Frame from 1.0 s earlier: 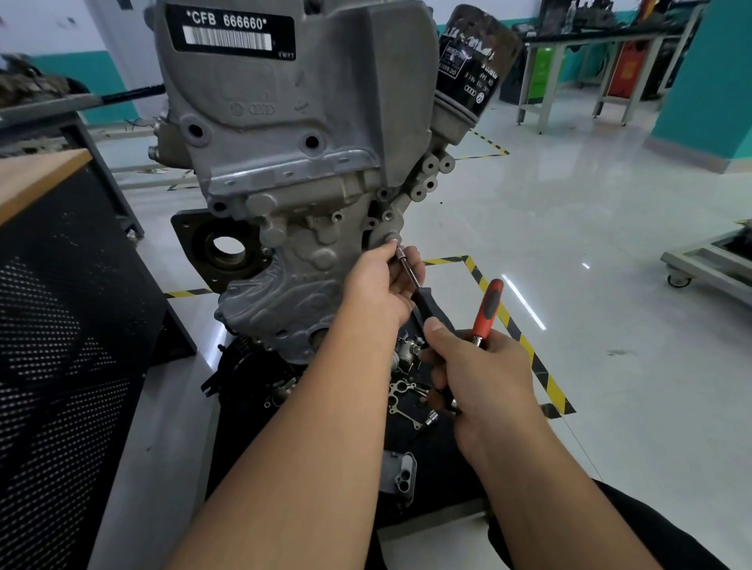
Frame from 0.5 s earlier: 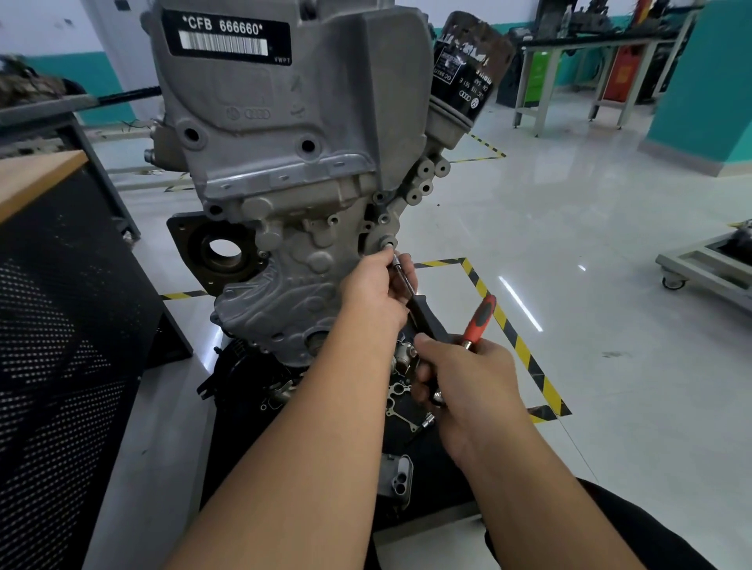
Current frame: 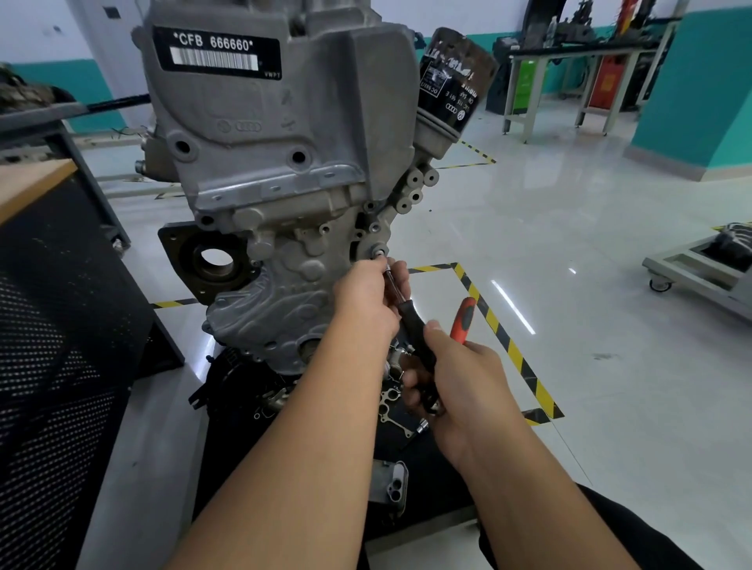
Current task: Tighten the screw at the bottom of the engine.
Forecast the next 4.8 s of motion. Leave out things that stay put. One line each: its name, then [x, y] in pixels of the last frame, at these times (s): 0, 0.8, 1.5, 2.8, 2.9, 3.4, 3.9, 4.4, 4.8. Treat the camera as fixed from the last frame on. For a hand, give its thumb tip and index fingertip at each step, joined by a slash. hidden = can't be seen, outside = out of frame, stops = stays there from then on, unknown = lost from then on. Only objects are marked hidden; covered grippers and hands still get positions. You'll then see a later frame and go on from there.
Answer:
black-handled socket screwdriver: [411, 321] [415, 318] [423, 315] [401, 307] [404, 313] [390, 322] [392, 320] [405, 317] [412, 318]
red-handled ratchet wrench: [459, 330] [467, 339] [473, 339] [461, 323] [455, 321] [475, 324] [456, 327] [462, 336] [471, 337]
left hand: [387, 261]/[396, 264] [391, 255]/[398, 265] [397, 257]/[400, 262] [401, 277]/[411, 300] [401, 276]/[414, 298] [399, 279]/[406, 296] [390, 281]/[397, 283] [392, 263]/[396, 268] [393, 251]/[394, 258]
right hand: [421, 329]/[414, 345] [437, 331]/[426, 350] [423, 334]/[424, 347] [398, 324]/[420, 332] [393, 331]/[413, 330] [413, 325]/[433, 340] [407, 330]/[418, 347] [409, 336]/[418, 351] [426, 329]/[425, 344]

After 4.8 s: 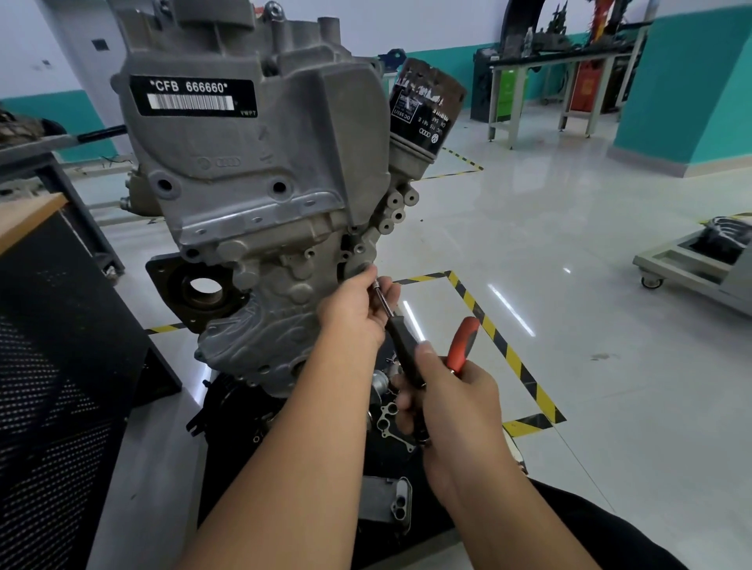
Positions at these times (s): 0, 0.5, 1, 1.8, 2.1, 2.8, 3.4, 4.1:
black-handled socket screwdriver: [401, 336] [406, 334] [392, 344] [399, 390] [365, 407] [172, 414] hidden outside
red-handled ratchet wrench: [458, 354] [457, 359] [431, 364] [419, 376] [384, 387] [194, 432] hidden outside
left hand: [380, 270]/[381, 276] [382, 267]/[382, 276] [378, 273]/[378, 277] [382, 326]/[409, 341] [343, 320]/[372, 329] [122, 291]/[137, 286] unknown
right hand: [414, 348]/[414, 363] [423, 352]/[415, 375] [399, 360]/[391, 385] [417, 386]/[390, 437] [381, 404]/[370, 454] [136, 472]/[180, 497] unknown

